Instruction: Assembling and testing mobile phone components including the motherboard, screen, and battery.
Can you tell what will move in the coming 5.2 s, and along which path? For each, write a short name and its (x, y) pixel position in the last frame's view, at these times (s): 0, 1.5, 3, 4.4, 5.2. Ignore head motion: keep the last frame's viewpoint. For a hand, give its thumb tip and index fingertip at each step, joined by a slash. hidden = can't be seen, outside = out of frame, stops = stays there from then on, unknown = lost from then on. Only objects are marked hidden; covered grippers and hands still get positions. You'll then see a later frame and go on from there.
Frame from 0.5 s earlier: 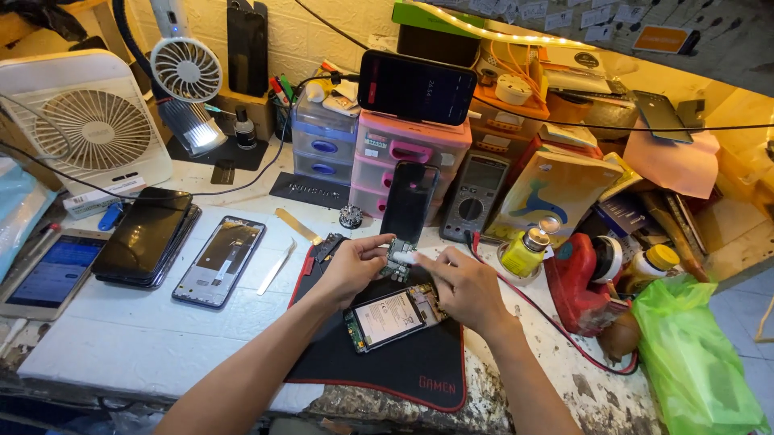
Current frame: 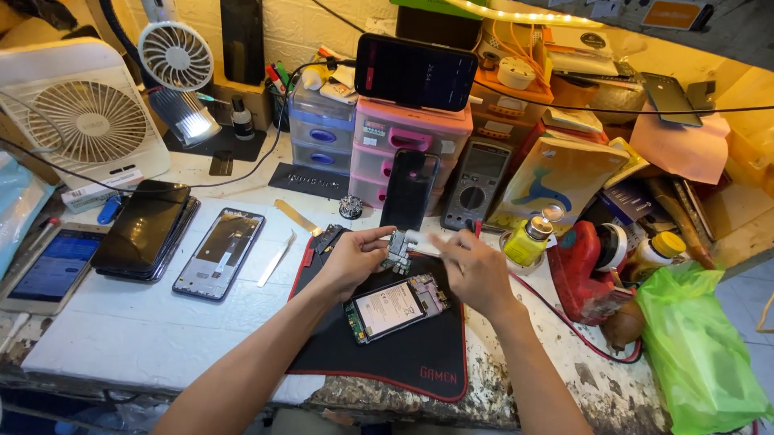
phone motherboard: (398, 251) (402, 245) (401, 235) (398, 229) (385, 219)
small white cleaning wipe: (415, 237) (403, 257) (397, 248) (404, 237) hidden
left hand: (385, 255)/(392, 232) (387, 254)/(396, 226) (386, 247)/(390, 219) (385, 240)/(385, 213) (371, 233)/(371, 206)
right hand: (445, 254)/(426, 245) (435, 260)/(418, 253) (427, 259)/(413, 250) (429, 253)/(417, 242) (478, 269)/(475, 260)

